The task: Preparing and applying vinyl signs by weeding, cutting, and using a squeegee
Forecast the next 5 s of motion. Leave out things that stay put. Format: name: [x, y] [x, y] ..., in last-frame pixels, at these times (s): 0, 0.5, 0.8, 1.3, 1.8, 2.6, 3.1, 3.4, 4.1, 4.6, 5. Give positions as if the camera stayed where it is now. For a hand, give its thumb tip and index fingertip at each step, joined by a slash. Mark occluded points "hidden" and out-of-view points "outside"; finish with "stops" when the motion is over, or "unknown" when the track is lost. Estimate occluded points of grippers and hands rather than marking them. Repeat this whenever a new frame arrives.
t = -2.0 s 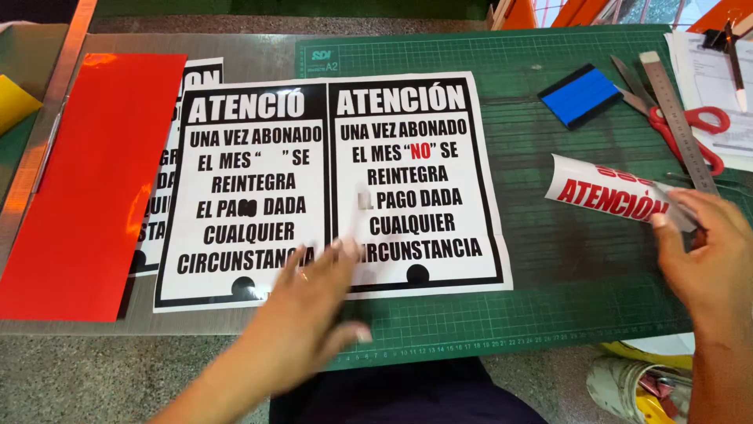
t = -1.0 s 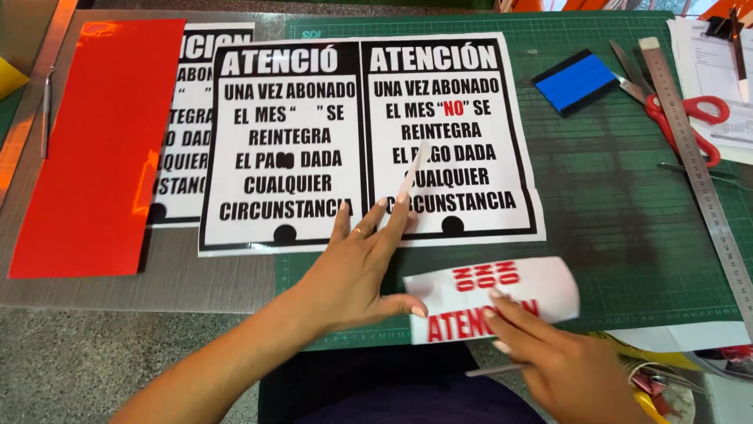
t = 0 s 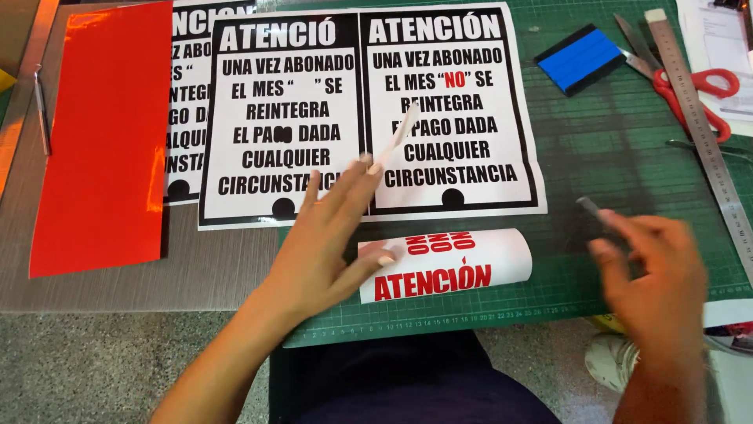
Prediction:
white backing sheet with red vinyl letters: [445, 265] [445, 265] [445, 265] [445, 265] [445, 265] [445, 265] [445, 265] [445, 265] [450, 265] [418, 274] [394, 298]
thin metal weeding pick with pale grip: [618, 226] [643, 224] [653, 219] stops
small translucent transfer tape strip: [398, 138] [380, 224] [317, 169] [402, 209] [412, 203] [432, 237] [445, 253] [452, 259] [569, 253] [631, 232] [548, 263]
left hand: [390, 250]/[379, 172] [347, 280]/[346, 243] [362, 281]/[312, 220] [387, 289]/[387, 245] [386, 283]/[390, 237] [397, 310]/[399, 253] [404, 317]/[412, 276] [411, 323]/[420, 273] [456, 349]/[453, 284] [447, 362]/[449, 303] [415, 340]/[396, 330]
right hand: [599, 244]/[608, 211] [647, 230]/[639, 207] [607, 241]/[595, 222] [501, 301]/[498, 268] [744, 199]/[741, 177] [479, 270]/[479, 211] [452, 266]/[467, 227] [471, 253]/[476, 236] [604, 249]/[629, 248] [623, 224]/[706, 183] [536, 264]/[610, 173]

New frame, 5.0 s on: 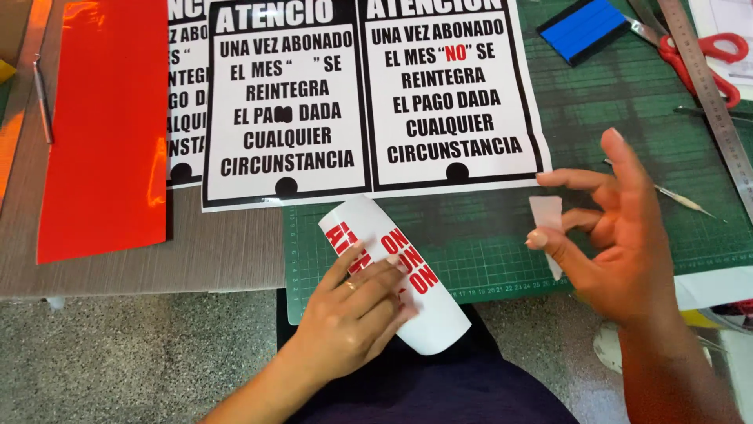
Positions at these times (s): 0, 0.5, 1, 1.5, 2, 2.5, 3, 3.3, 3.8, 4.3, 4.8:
white backing sheet with red vinyl letters: [395, 273] [395, 275] [394, 212] [401, 222] [404, 226] [411, 255] stops
small translucent transfer tape strip: [549, 231] [525, 254] [489, 244] [431, 232] [415, 238] [423, 206] [416, 224] [417, 223] [416, 223] [419, 224] [453, 220]
left hand: [417, 312]/[398, 304] [403, 298]/[342, 206] [363, 168]/[403, 132] [395, 264]/[396, 216] [389, 277]/[384, 219] [397, 284]/[388, 246] [399, 287]/[385, 255] [402, 291]/[382, 259] [403, 292]/[392, 251] [402, 294]/[394, 251] [411, 272]/[397, 238]
right hand: [538, 233]/[611, 135] [508, 246]/[521, 201] [494, 245]/[480, 236] [448, 235]/[462, 213] [433, 237]/[455, 217] [436, 207]/[464, 190] [425, 223]/[458, 205] [419, 224]/[455, 204] [416, 226]/[448, 201] [424, 228]/[449, 211] [453, 222]/[454, 211]

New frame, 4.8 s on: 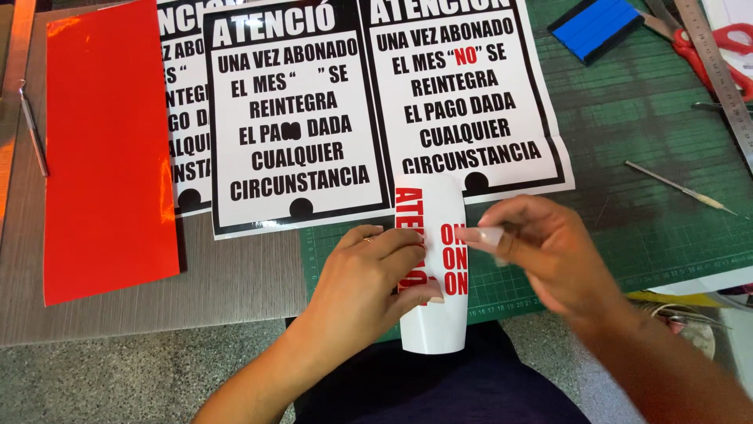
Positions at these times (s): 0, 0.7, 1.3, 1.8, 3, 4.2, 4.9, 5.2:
small translucent transfer tape strip: [482, 237] [485, 242] [455, 236] stops
blue squeegee with black edges: [594, 26] [594, 26] [594, 26] [594, 26] [594, 26] [589, 30] [557, 122] [501, 219]
left hand: [446, 297]/[426, 260] [466, 238]/[479, 237] [425, 237]/[427, 224] [429, 230]/[430, 218] [432, 230]/[433, 216] [430, 232]/[427, 222] [430, 241]/[433, 216] [430, 246]/[434, 207]
right hand: [483, 240]/[483, 228] [515, 236]/[520, 236] [477, 231]/[482, 237] [472, 221]/[483, 232] [475, 221]/[485, 231] [618, 79]/[571, 13] [583, 124]/[541, 112] [507, 236]/[486, 203]

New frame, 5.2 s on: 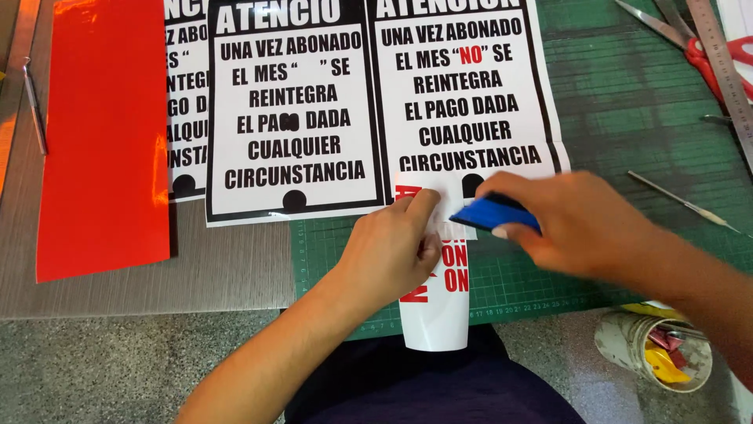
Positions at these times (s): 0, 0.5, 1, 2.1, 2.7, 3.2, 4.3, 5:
white backing sheet with red vinyl letters: [433, 260] [433, 260] [433, 260] [433, 260] [433, 260] [439, 255] [478, 241] [416, 228]
blue squeegee with black edges: [500, 217] [481, 209] [502, 210] [482, 213] [506, 221] [694, 112] [689, 124] [689, 124]
left hand: [427, 241]/[434, 202] [425, 243]/[432, 199] [422, 239]/[429, 196] [418, 240]/[427, 202] [427, 233]/[427, 205] [425, 235]/[431, 202] [451, 261]/[457, 271] [438, 328]/[427, 274]
right hand: [507, 235]/[487, 201] [474, 227]/[466, 194] [491, 219]/[488, 169] [471, 227]/[475, 198] [489, 229]/[523, 215] [672, 107]/[727, 64] [524, 275]/[521, 287] [452, 279]/[446, 256]

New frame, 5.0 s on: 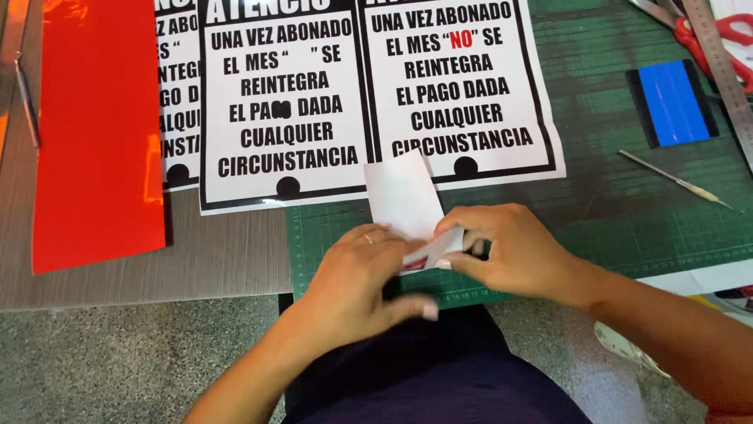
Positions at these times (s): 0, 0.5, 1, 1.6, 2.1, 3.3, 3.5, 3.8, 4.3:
thin metal weeding pick with pale grip: [676, 180] [676, 180] [676, 180] [676, 180] [671, 182] [550, 275] [546, 285] stops
left hand: [430, 311]/[418, 258] [422, 265]/[421, 255] [419, 263]/[418, 263] [424, 259]/[423, 255] [415, 268]/[448, 194] [452, 257]/[427, 255] stops
right hand: [444, 264]/[438, 241] [437, 250]/[449, 249] [438, 250]/[446, 246] [481, 224]/[477, 200] [688, 196]/[667, 170] [484, 276]/[506, 278] [477, 276]/[502, 285] stops

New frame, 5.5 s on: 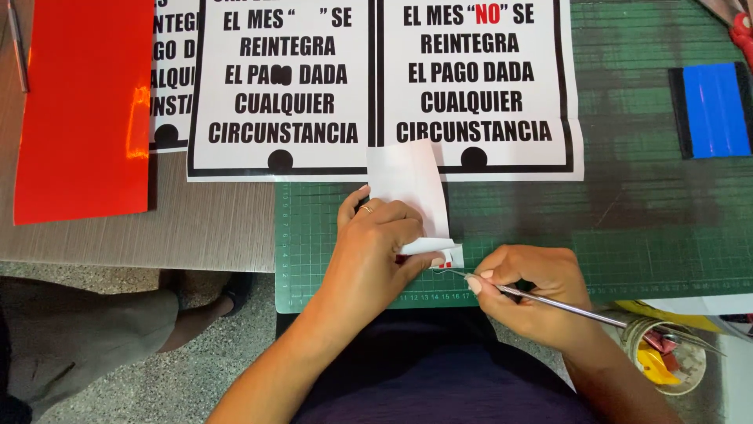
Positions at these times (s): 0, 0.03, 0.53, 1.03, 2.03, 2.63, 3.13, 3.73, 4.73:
thin metal weeding pick with pale grip: [539, 299] [539, 299] [541, 300] [540, 309] [561, 302] [537, 278] [537, 278] [537, 274] [537, 271]
right hand: [471, 282]/[499, 299] [471, 283]/[498, 299] [472, 284]/[496, 300] [471, 284]/[490, 298] [476, 287]/[475, 280] [464, 271]/[468, 267] stops

